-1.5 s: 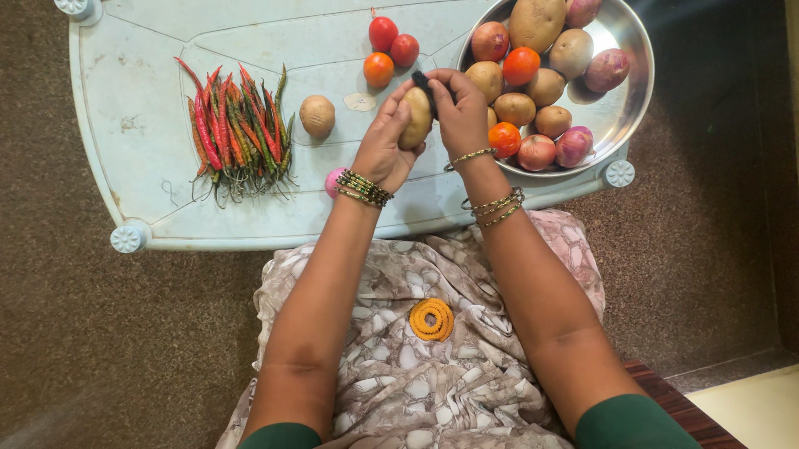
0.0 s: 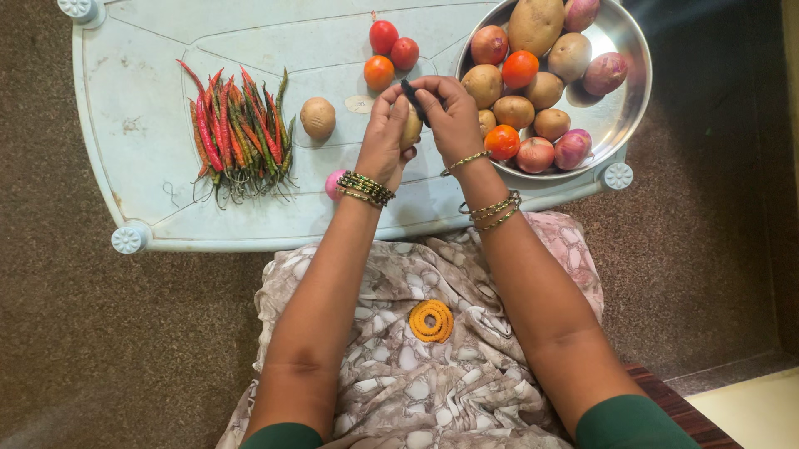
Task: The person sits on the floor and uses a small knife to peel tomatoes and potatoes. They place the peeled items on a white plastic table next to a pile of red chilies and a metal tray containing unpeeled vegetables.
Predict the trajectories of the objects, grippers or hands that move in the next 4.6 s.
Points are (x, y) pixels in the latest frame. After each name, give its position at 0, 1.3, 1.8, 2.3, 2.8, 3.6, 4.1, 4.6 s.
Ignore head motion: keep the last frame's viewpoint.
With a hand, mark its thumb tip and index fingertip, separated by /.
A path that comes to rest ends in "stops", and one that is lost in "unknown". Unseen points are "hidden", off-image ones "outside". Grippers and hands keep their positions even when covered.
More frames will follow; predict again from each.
oblong tan potato: (409, 122) (383, 112) (403, 125) (377, 119) (374, 112) (388, 116) (395, 111) (409, 120)
small black scrubbing pad: (415, 100) (381, 115) (403, 102) (374, 125) (393, 122) (385, 118) (390, 117) (414, 97)
left hand: (398, 97)/(406, 90) (364, 91)/(381, 80) (404, 106)/(411, 98) (350, 96)/(372, 81) (353, 91)/(370, 71) (361, 94)/(384, 74) (363, 90)/(394, 77) (397, 101)/(406, 83)
right hand: (418, 94)/(413, 90) (386, 118)/(384, 110) (413, 98)/(409, 96) (377, 134)/(377, 126) (397, 120)/(397, 110) (389, 122)/(383, 108) (393, 122)/(386, 107) (423, 96)/(414, 86)

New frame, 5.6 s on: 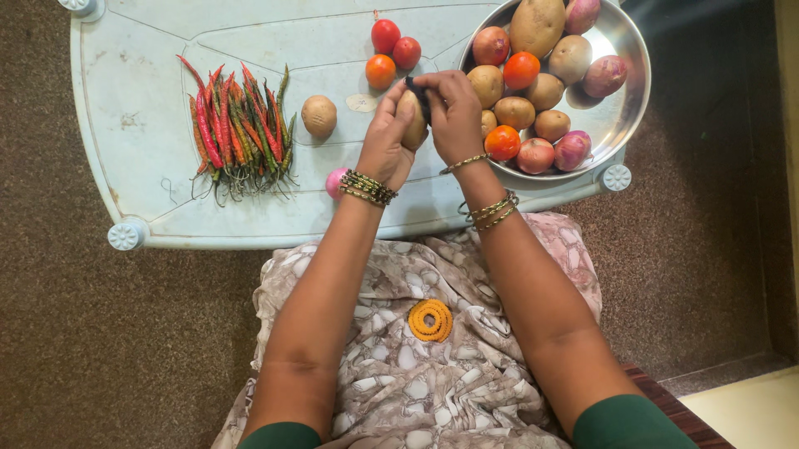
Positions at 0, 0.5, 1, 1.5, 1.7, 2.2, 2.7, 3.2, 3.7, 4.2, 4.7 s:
oblong tan potato: (412, 120) (386, 106) (399, 106) (405, 114) (386, 104) (400, 109) (406, 122) (377, 103) (407, 122) (395, 113) (373, 101)
small black scrubbing pad: (419, 97) (394, 112) (400, 111) (415, 104) (388, 120) (402, 113) (412, 102) (381, 127) (411, 103) (401, 108) (379, 127)
left hand: (403, 100)/(409, 81) (365, 92)/(376, 74) (379, 90)/(392, 71) (392, 97)/(397, 78) (369, 92)/(373, 73) (385, 94)/(391, 77) (394, 100)/(399, 85) (361, 93)/(367, 76) (395, 96)/(406, 87) (382, 97)/(388, 80) (356, 93)/(367, 79)
right hand: (428, 92)/(420, 82) (406, 117)/(401, 107) (408, 112)/(404, 104) (422, 100)/(419, 93) (401, 122)/(397, 115) (407, 114)/(402, 107) (418, 104)/(415, 93) (388, 137)/(384, 130) (422, 104)/(416, 97) (410, 112)/(407, 98) (386, 137)/(382, 132)

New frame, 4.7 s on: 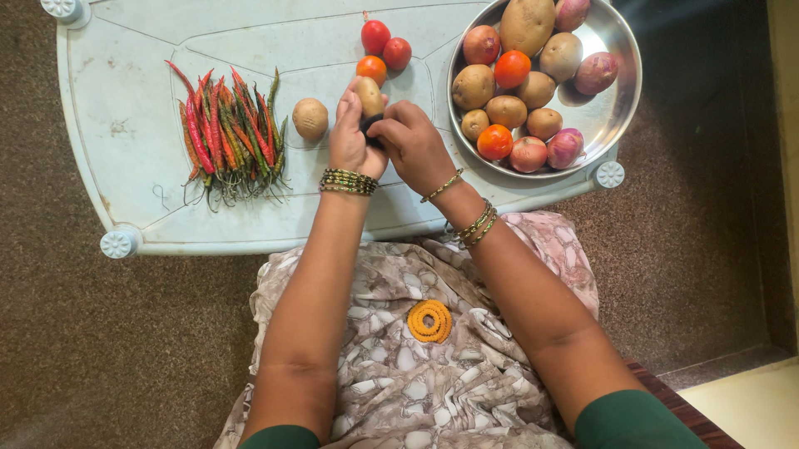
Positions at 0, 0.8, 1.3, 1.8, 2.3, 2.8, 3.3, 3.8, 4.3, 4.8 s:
oblong tan potato: (367, 102) (404, 124) (368, 104) (393, 116) (401, 122) (373, 107) (405, 121) (396, 120) (371, 104) (406, 122)
small black scrubbing pad: (372, 128) (412, 103) (373, 130) (394, 107) (407, 103) (375, 130) (410, 95) (400, 104) (376, 127) (410, 102)
left hand: (349, 95)/(360, 81) (405, 110)/(406, 93) (345, 90)/(360, 74) (375, 97)/(390, 79) (385, 100)/(402, 85) (349, 95)/(366, 80) (403, 104)/(405, 84) (383, 103)/(387, 82) (355, 97)/(359, 76) (396, 103)/(401, 79)
right hand: (379, 138)/(375, 133) (422, 99)/(413, 86) (389, 138)/(379, 128) (410, 117)/(399, 103) (419, 106)/(409, 95) (383, 140)/(375, 130) (425, 106)/(414, 90) (415, 112)/(404, 100) (389, 136)/(378, 125) (423, 106)/(413, 95)

